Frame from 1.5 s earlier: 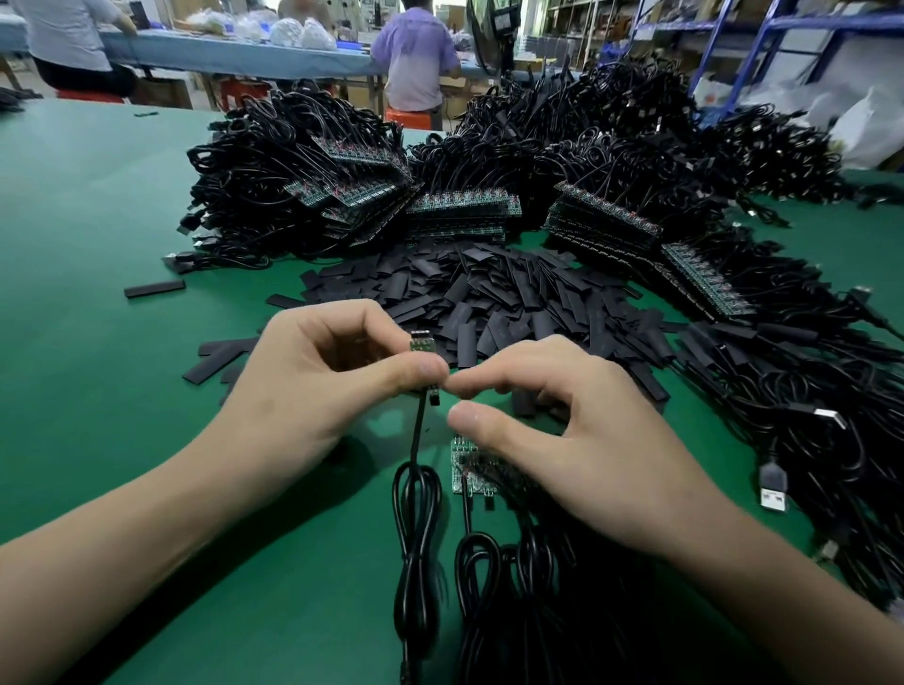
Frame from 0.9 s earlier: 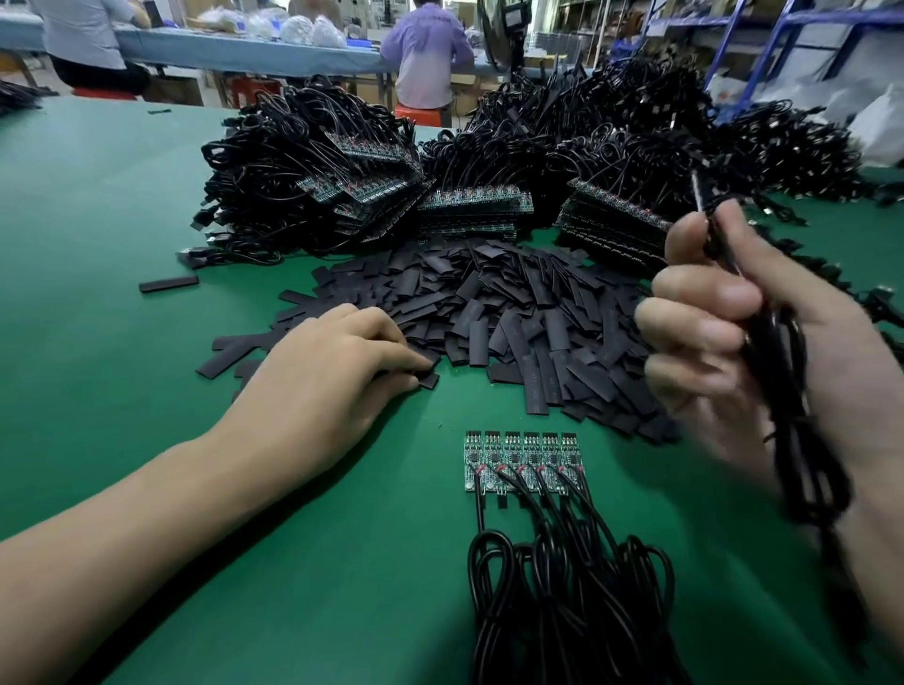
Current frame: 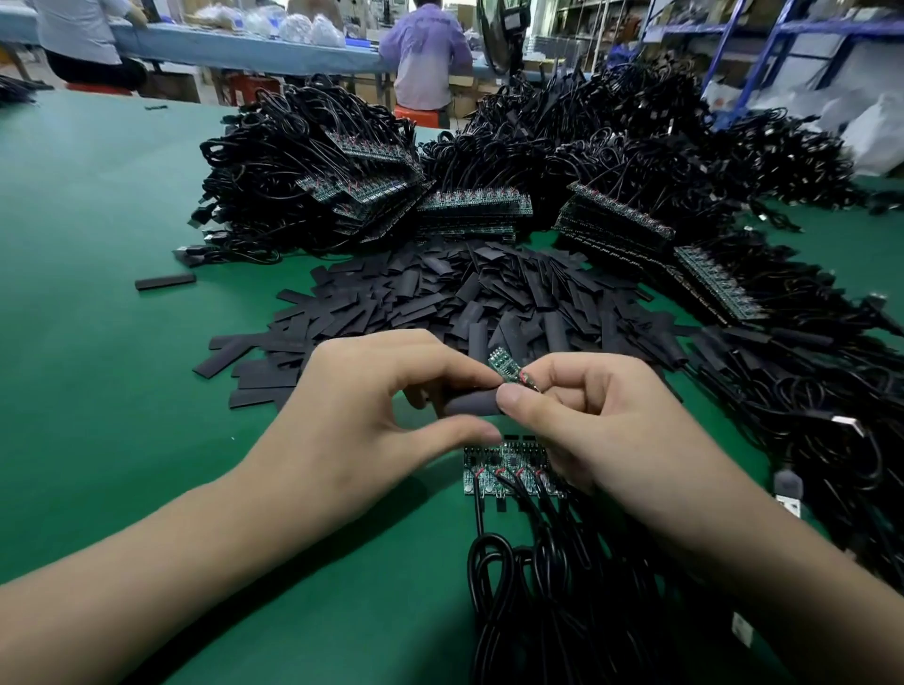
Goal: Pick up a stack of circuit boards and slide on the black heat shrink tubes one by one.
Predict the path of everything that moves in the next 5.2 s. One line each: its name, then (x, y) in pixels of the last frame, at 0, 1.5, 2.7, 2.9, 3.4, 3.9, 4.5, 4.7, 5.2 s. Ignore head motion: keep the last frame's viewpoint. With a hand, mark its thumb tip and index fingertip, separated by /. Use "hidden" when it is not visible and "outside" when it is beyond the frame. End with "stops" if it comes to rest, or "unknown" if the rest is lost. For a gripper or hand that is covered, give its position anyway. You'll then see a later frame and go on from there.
black USB cable with small circuit board: (565, 445) (591, 492) (583, 473) (570, 470) (567, 473) (569, 475) (707, 422) (750, 405) (750, 405)
circuit board strip with black cables: (562, 558) (562, 558) (562, 558) (562, 558) (562, 558) (562, 558) (562, 558) (562, 548) (556, 541)
black heat shrink tube: (473, 404) (470, 428) (477, 410) (473, 365) (482, 351) (478, 347) (674, 329) (734, 324) (734, 324)
left hand: (502, 430)/(497, 388) (494, 450)/(499, 414) (489, 414)/(494, 386) (482, 386)/(481, 335) (496, 390)/(465, 327) (480, 387)/(465, 327) (514, 482)/(479, 442) (506, 474)/(481, 441) (479, 443)/(469, 440)
right hand: (496, 390)/(501, 420) (509, 430)/(515, 474) (509, 417)/(513, 446) (504, 406)/(499, 409) (504, 408)/(506, 418) (497, 408)/(497, 416) (632, 340)/(627, 329) (480, 432)/(490, 450) (480, 416)/(491, 449)

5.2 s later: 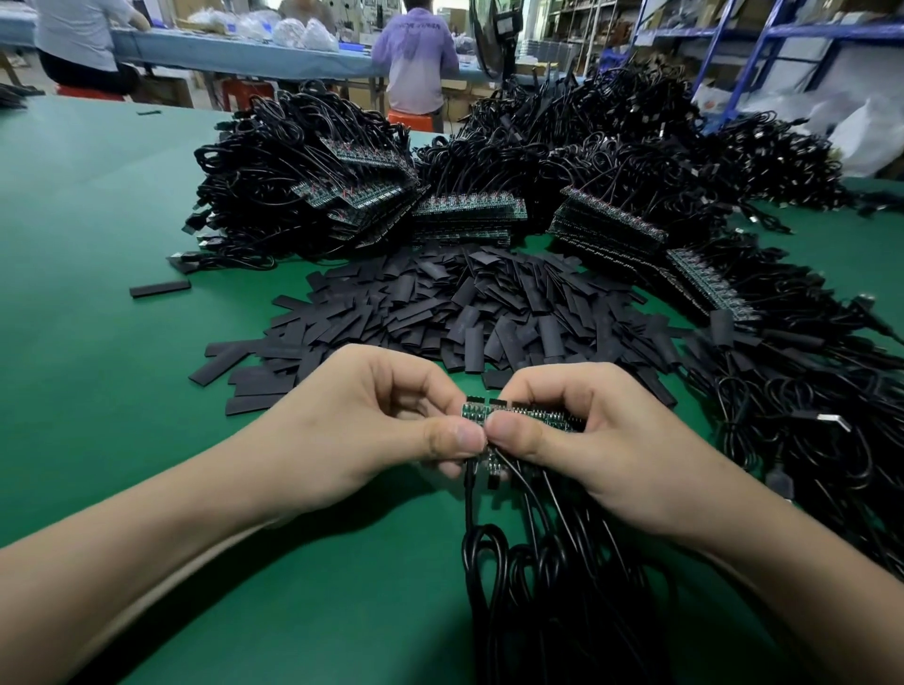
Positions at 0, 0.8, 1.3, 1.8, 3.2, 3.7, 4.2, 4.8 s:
black USB cable with small circuit board: (484, 554) (463, 509) (698, 403) (571, 401) (594, 457) (600, 476) (612, 493) (584, 468)
circuit board strip with black cables: (554, 544) (561, 561) stops
black heat shrink tube: hidden hidden (421, 393) (467, 392) (459, 384) (457, 410) (477, 408) (471, 396)
left hand: (476, 448)/(467, 445) (450, 349)/(464, 361) (423, 391)/(434, 383) (453, 373)/(462, 384) (468, 397)/(474, 368) (469, 425)/(480, 392) (484, 429)/(493, 392) (479, 409)/(485, 378)
right hand: (478, 421)/(489, 454) (474, 392)/(471, 417) (622, 300)/(621, 346) (494, 382)/(510, 405) (524, 404)/(568, 475) (521, 423)/(571, 486) (509, 419)/(516, 469) (516, 400)/(505, 442)

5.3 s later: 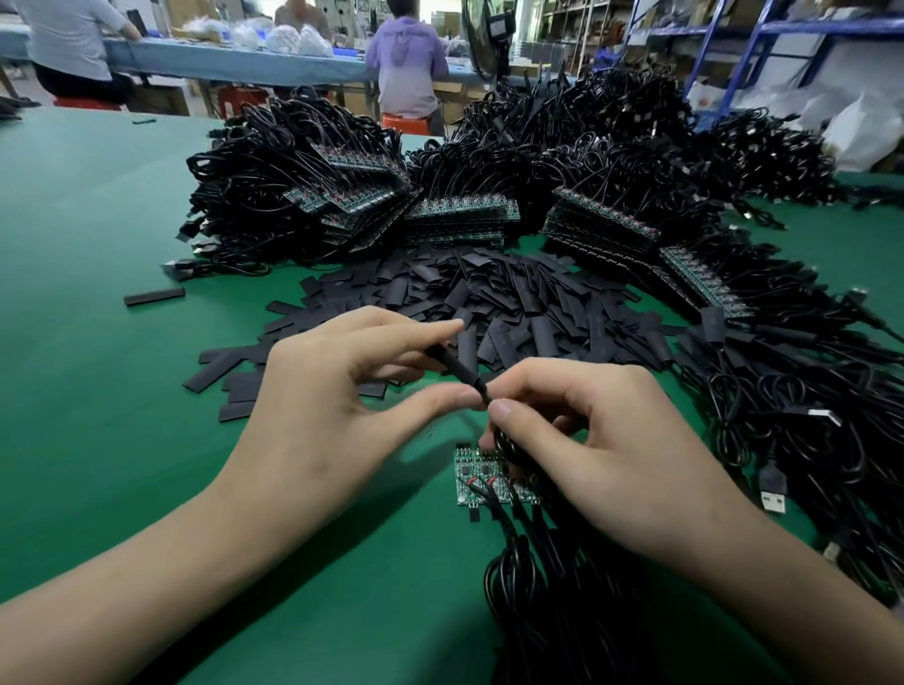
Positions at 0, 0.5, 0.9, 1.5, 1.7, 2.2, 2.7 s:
black USB cable with small circuit board: (537, 473) (538, 474) (742, 432) (704, 406) stops
black USB cable with small circuit board: (508, 576) (508, 576) (508, 576) (510, 562) (509, 566) (505, 569) (484, 552)
circuit board strip with black cables: (548, 565) (548, 565) (548, 565) (551, 541) (549, 544) (560, 541) (548, 564)
black heat shrink tube: (455, 366) (460, 366) (704, 314) (693, 342) stops
left hand: (472, 394)/(465, 318) (485, 399)/(465, 310) (498, 480)/(480, 446) (490, 434)/(462, 467) (476, 436)/(463, 470) (476, 450)/(480, 476) (454, 366)/(437, 403)
right hand: (492, 407)/(478, 427) (487, 409)/(482, 402) (708, 322)/(713, 313) (483, 426)/(481, 436) (475, 428)/(486, 449) (488, 433)/(487, 450) (461, 419)/(453, 434)

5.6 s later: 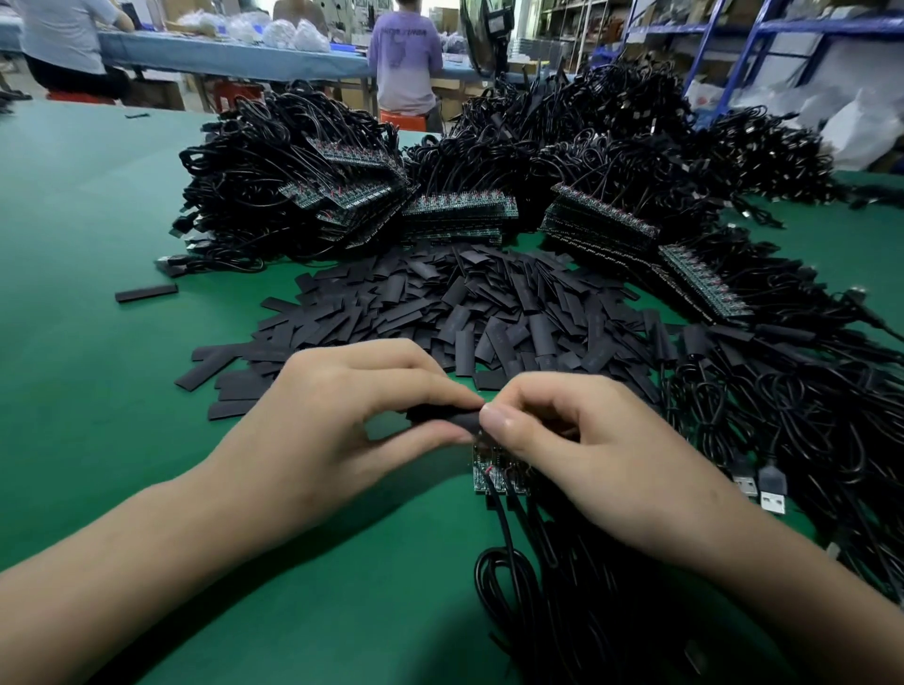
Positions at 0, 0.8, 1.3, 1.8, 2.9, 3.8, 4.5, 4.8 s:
black USB cable with small circuit board: (558, 487) (567, 429) (570, 425) (574, 431) (550, 475) (553, 482) (720, 474) (761, 495)
black heat shrink tube: (445, 417) (434, 391) (434, 394) (432, 391) (450, 341) (456, 356) (678, 339) (703, 357)
pile of sleeved black USB cables: (805, 421) (805, 421) (805, 421) (805, 421) (805, 421) (805, 421) (805, 421) outside
left hand: (477, 422)/(474, 406) (465, 407)/(464, 378) (462, 410)/(464, 381) (459, 411)/(466, 372) (471, 387)/(452, 285) (468, 395)/(459, 287) (468, 432)/(474, 330) (466, 434)/(474, 347)
right hand: (485, 408)/(492, 448) (497, 397)/(481, 390) (503, 396)/(504, 395) (515, 388)/(518, 400) (492, 387)/(469, 386) (495, 395)/(476, 382) (678, 385)/(683, 372) (738, 399)/(711, 381)

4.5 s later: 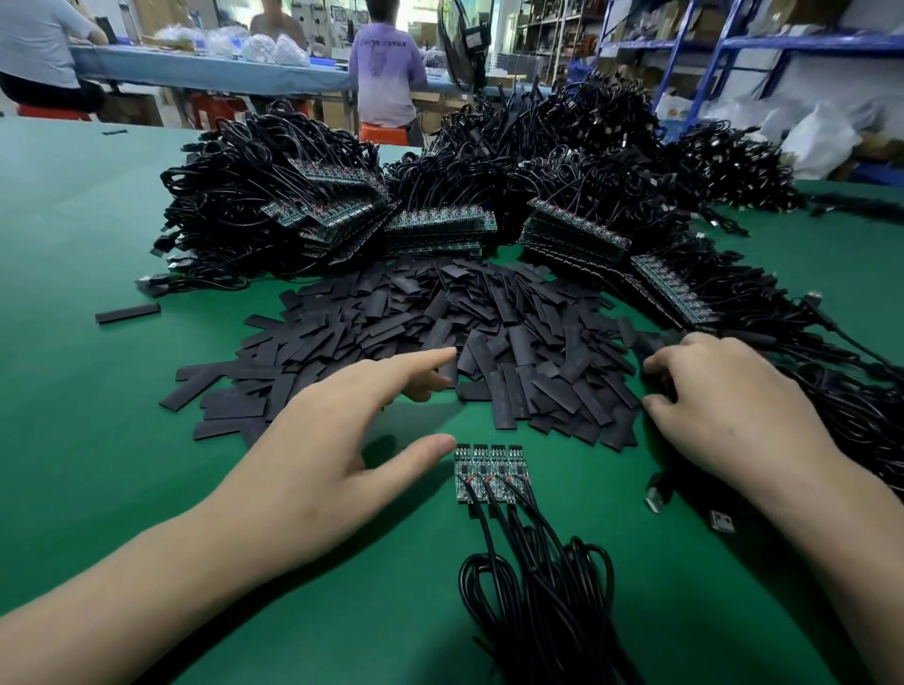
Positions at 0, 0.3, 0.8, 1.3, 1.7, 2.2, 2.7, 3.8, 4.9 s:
black USB cable with small circuit board: (692, 473) (731, 492) hidden hidden hidden hidden hidden hidden hidden
black USB cable with small circuit board: (487, 579) (487, 579) (489, 580) (482, 587) (468, 557) (463, 532) (473, 530) (541, 474) (542, 471)
circuit board strip with black cables: (534, 562) (534, 562) (538, 568) (532, 574) (514, 542) (515, 519) (505, 549) (466, 531) (466, 531)
black heat shrink tube: (650, 346) (673, 362) (714, 366) (755, 356) hidden hidden hidden hidden hidden
black heat shrink tube: hidden hidden hidden hidden hidden hidden hidden (379, 381) (430, 396)
pile of sleeved black USB cables: (840, 417) (867, 412) (893, 397) outside (810, 395) stops
left hand: (451, 442)/(455, 344) (449, 444)/(455, 359) (483, 477)/(498, 441) (480, 472)/(492, 440) (459, 439)/(458, 382) (443, 401)/(450, 421) (434, 371)/(431, 394) (375, 389)/(381, 374) (447, 419)/(447, 382)
right hand: (651, 389)/(656, 377) (706, 402)/(681, 385) (766, 425)/(734, 392) (817, 413)/(793, 382) (450, 417)/(458, 430) (465, 405)/(452, 405) (423, 439)/(440, 461) (485, 406)/(504, 442) (498, 381)/(484, 427)

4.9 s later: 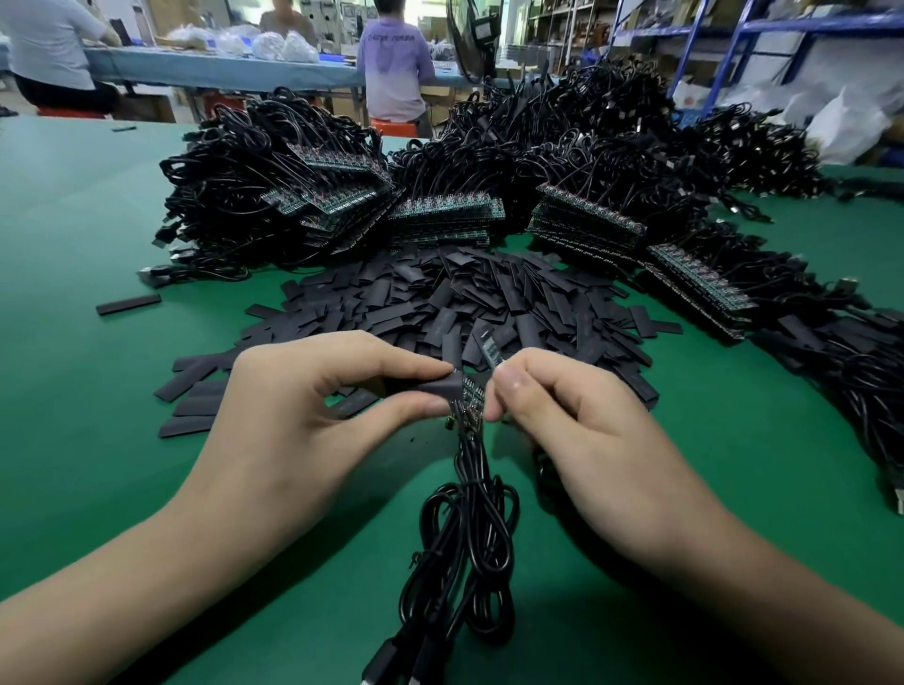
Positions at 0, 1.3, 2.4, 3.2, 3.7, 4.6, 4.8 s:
black USB cable with small circuit board: (548, 466) (535, 473) (516, 455) (525, 460) (735, 415) (770, 452) (770, 452)
black heat shrink tube: (428, 386) (431, 410) (436, 417) (451, 377) (646, 313) (689, 369) (689, 369)
left hand: (446, 409)/(447, 371) (442, 423)/(450, 398) (458, 432)/(466, 396) (435, 389)/(438, 353) (392, 394)/(368, 374) (436, 383)/(436, 390) (459, 404)/(462, 410)
right hand: (501, 370)/(487, 419) (483, 407)/(483, 426) (475, 422)/(470, 413) (481, 409)/(489, 426) (669, 328)/(693, 351) (475, 389)/(475, 360) (468, 394)/(471, 401)

